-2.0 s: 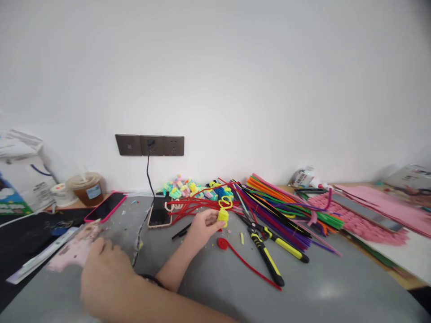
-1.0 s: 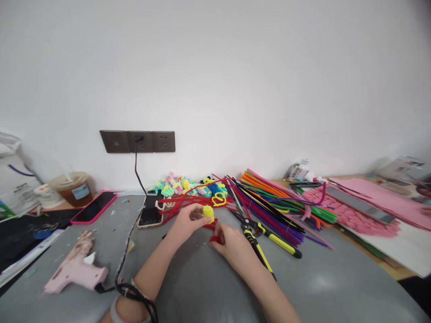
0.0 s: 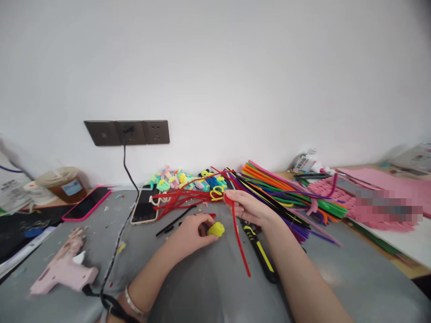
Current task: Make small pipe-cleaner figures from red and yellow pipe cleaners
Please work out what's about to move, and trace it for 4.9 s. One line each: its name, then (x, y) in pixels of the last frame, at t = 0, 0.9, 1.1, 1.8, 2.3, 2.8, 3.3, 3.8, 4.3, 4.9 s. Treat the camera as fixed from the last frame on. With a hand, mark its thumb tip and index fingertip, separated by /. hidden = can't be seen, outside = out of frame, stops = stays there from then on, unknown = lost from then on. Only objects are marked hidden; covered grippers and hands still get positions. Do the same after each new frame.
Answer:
yellow coiled pipe-cleaner figure: (216, 231) (208, 209) (208, 209) (206, 206) (207, 207) (198, 197) (202, 203) (200, 200) stops
red pipe cleaner with spiral end: (237, 228) (203, 232) (198, 231) (191, 230) (191, 232) (214, 226) (215, 229) (206, 225) (205, 230) (205, 231)
left hand: (218, 239)/(215, 231) (214, 215)/(211, 208) (213, 215)/(211, 207) (211, 211)/(208, 204) (210, 213)/(206, 202) (202, 204)/(197, 196) (205, 209)/(201, 200) (205, 205)/(198, 197) (202, 206)/(194, 200) (201, 207)/(195, 200)
right hand: (225, 193)/(233, 202) (211, 200)/(217, 207) (211, 200)/(216, 206) (211, 204)/(214, 207) (211, 202)/(211, 205) (219, 197)/(221, 203) (216, 200)/(218, 208) (215, 195)/(216, 202) (210, 200)/(211, 207) (208, 202)/(210, 209)

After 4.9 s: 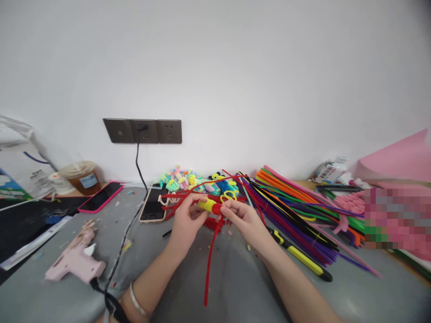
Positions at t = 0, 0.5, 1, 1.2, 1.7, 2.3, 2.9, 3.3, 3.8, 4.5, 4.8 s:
red pipe cleaner with spiral end: (214, 238) (215, 236) (212, 237) (212, 237) (210, 236) (208, 236) (201, 234) (200, 233) (200, 233) (203, 229) (211, 229)
left hand: (211, 212)/(205, 204) (211, 211)/(208, 202) (217, 213)/(208, 204) (217, 213)/(207, 204) (215, 212)/(205, 202) (215, 212)/(205, 201) (215, 207)/(203, 202) (216, 207)/(200, 209) (218, 207)/(199, 211) (211, 203)/(206, 213) (212, 204)/(203, 203)
right hand: (220, 207)/(221, 215) (220, 205)/(222, 214) (218, 207)/(223, 215) (218, 209)/(222, 216) (217, 209)/(220, 217) (216, 209)/(220, 215) (215, 212)/(221, 215) (215, 213)/(223, 214) (214, 215)/(224, 216) (218, 210)/(227, 212) (221, 207)/(228, 209)

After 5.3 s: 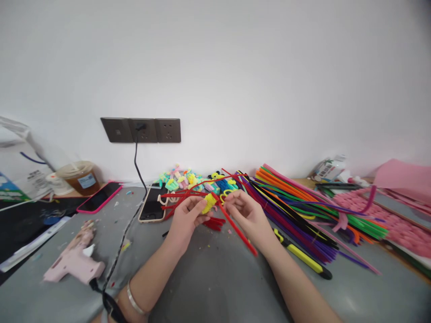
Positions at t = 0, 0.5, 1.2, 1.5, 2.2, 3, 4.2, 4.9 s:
yellow coiled pipe-cleaner figure: (209, 203) (209, 208) (219, 220) (222, 225) (209, 204) (209, 206) (220, 221) (209, 209)
red pipe cleaner with spiral end: (232, 223) (237, 214) (234, 205) (235, 208) (228, 203) (229, 210) (232, 212) (224, 207)
left hand: (209, 200)/(204, 203) (213, 205)/(206, 208) (224, 219)/(219, 217) (224, 222)/(222, 219) (210, 205)/(206, 200) (214, 211)/(205, 207) (226, 223)/(218, 219) (206, 204)/(210, 207)
right hand: (224, 204)/(227, 203) (223, 212)/(222, 215) (232, 204)/(232, 206) (233, 204)/(233, 204) (226, 204)/(229, 208) (220, 212)/(222, 214) (234, 204)/(236, 208) (239, 202)/(236, 207)

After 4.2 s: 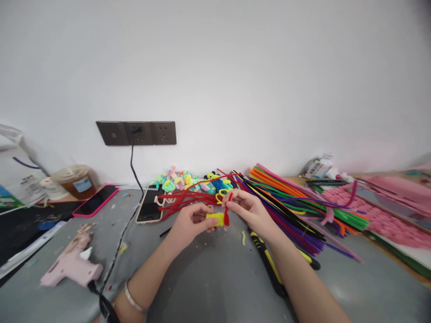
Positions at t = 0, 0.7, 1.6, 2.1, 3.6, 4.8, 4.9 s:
yellow coiled pipe-cleaner figure: (215, 219) (205, 208) (211, 213) (210, 208) (207, 204) stops
red pipe cleaner with spiral end: (226, 210) (218, 206) (221, 207) (219, 203) stops
left hand: (221, 221)/(213, 217) (201, 204)/(206, 206) (212, 207)/(212, 207) (210, 209)/(207, 203) (208, 208)/(201, 204) stops
right hand: (227, 202)/(230, 206) (232, 199)/(230, 205) (225, 204)/(221, 198) (226, 200)/(224, 196) (219, 207)/(220, 202) stops

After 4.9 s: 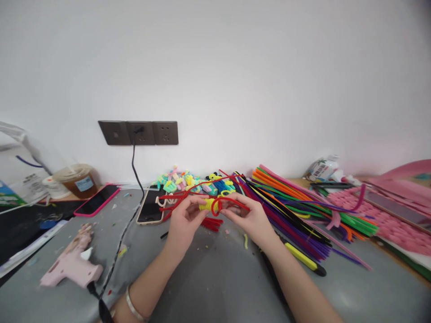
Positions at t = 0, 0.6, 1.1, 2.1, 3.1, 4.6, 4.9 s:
yellow coiled pipe-cleaner figure: (207, 205) (208, 206) (207, 201) (205, 220) (203, 214) (207, 220) (208, 223)
red pipe cleaner with spiral end: (220, 204) (218, 203) (215, 197) (209, 224) (215, 222) (214, 229) (214, 225)
left hand: (209, 209)/(204, 206) (212, 208)/(206, 202) (205, 201)/(201, 201) (206, 200)/(206, 222) (212, 208)/(208, 222) (221, 219)/(213, 232) (221, 215)/(218, 228)
right hand: (219, 210)/(222, 204) (219, 214)/(223, 205) (237, 193)/(242, 190) (220, 207)/(217, 210) (220, 206)/(216, 207) (216, 212)/(221, 220) (218, 209)/(223, 217)

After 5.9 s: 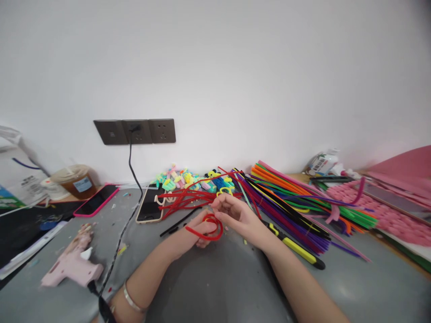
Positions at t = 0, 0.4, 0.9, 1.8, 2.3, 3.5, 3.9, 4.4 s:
red pipe cleaner with spiral end: (212, 229) (216, 232) (217, 234) (218, 231) (221, 216) (220, 210) stops
left hand: (220, 224)/(215, 226) (220, 228)/(219, 225) (219, 236)/(219, 231) (220, 235)/(216, 232) (221, 224)/(215, 216) (208, 205)/(206, 224) (210, 209)/(214, 225) (210, 212)/(209, 224)
right hand: (215, 212)/(214, 210) (215, 214)/(214, 214) (216, 215)/(216, 213) (219, 211)/(221, 212) (222, 202)/(221, 201) (220, 215)/(219, 211) (220, 217)/(218, 215) (220, 217)/(220, 206)

